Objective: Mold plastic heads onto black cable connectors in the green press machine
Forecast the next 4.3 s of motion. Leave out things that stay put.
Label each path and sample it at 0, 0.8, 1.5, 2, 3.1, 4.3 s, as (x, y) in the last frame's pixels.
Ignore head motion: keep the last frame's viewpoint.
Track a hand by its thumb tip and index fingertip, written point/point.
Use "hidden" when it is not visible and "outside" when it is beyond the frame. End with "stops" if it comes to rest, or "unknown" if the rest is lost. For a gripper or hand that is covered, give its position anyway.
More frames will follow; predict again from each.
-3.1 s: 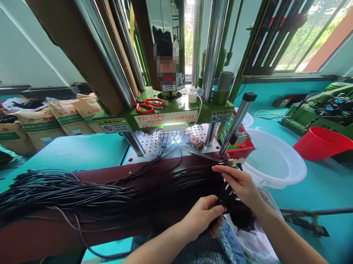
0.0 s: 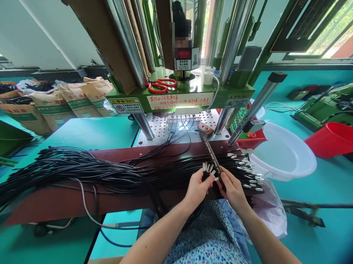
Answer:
bunch of black cables with metal connectors: (205, 180) (203, 179) (201, 179) (200, 181) (199, 183) (194, 185)
dark metal connector jig bar: (212, 157) (214, 158) (209, 161) (210, 161) (208, 164) (204, 167)
right hand: (221, 172)/(216, 165) (223, 172)/(217, 165) (219, 174)/(214, 166) (221, 174)/(215, 166) (221, 176)/(215, 169) (219, 182)/(211, 172)

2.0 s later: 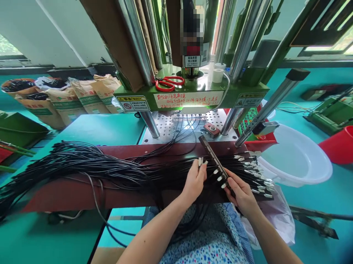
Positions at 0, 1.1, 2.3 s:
bunch of black cables with metal connectors: (205, 183) (204, 186) (199, 187)
dark metal connector jig bar: (216, 163) (214, 165) (210, 169)
left hand: (205, 163)/(204, 169) (207, 161)/(200, 177) (201, 159)/(190, 173)
right hand: (227, 177)/(221, 168) (227, 179)/(220, 171) (225, 185)/(217, 174)

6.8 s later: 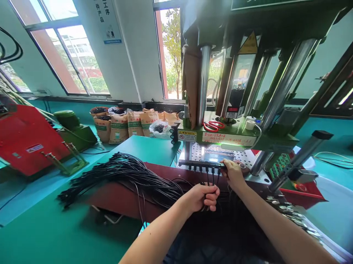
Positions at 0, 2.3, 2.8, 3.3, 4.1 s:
bunch of black cables with metal connectors: hidden (231, 181) (222, 167) (222, 172) (222, 172)
dark metal connector jig bar: (203, 164) (243, 177) stops
left hand: (217, 189)/(218, 196) (240, 187)/(237, 193) (227, 164)/(223, 165) (217, 155)/(214, 157) (212, 153)/(211, 154)
right hand: (224, 158)/(223, 162) (235, 151)/(235, 153) unknown

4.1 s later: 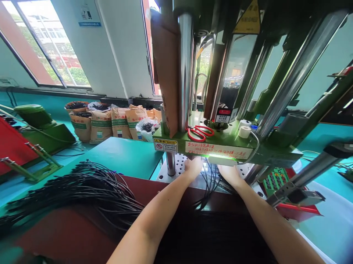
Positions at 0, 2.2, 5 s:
left hand: (200, 161)/(199, 162) (211, 162)/(210, 160) unknown

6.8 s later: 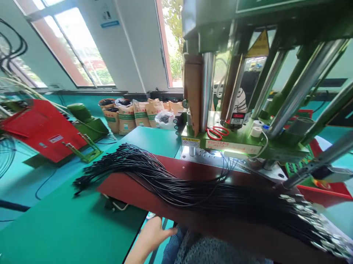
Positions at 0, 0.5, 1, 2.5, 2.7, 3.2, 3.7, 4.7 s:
bunch of black cables with metal connectors: hidden hidden hidden (290, 203) (289, 201) (291, 204) (303, 219) (294, 233)
left hand: (173, 229)/(169, 223) (240, 189)/(240, 187) (245, 184)/(242, 183) (282, 200)/(277, 207) (280, 194)/(276, 202) (284, 202)/(280, 208) (291, 220)/(282, 223) (262, 195)/(259, 193)

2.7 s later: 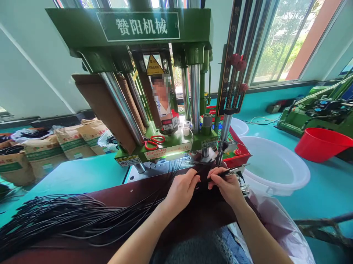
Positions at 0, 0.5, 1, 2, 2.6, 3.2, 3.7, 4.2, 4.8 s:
dark metal connector jig bar: hidden hidden hidden hidden hidden (197, 164) (198, 162) (201, 169) (205, 179)
bunch of black cables with metal connectors: (204, 178) (208, 179) (213, 186) (219, 198) (213, 216) (214, 225) (191, 201) (192, 201) (208, 204)
left hand: (198, 176)/(199, 182) (203, 180)/(203, 186) (206, 192)/(202, 198) (204, 179)/(202, 178) (206, 243)/(212, 232) (221, 216)/(222, 227) (195, 189)/(197, 197) (197, 192)/(196, 197) (215, 200)/(216, 205)
right hand: (212, 175)/(213, 177) (223, 171)/(214, 174) (227, 174)/(223, 173) (229, 191)/(226, 193) (217, 198)/(210, 198) (198, 200)/(188, 199) (204, 165)/(200, 164) unknown

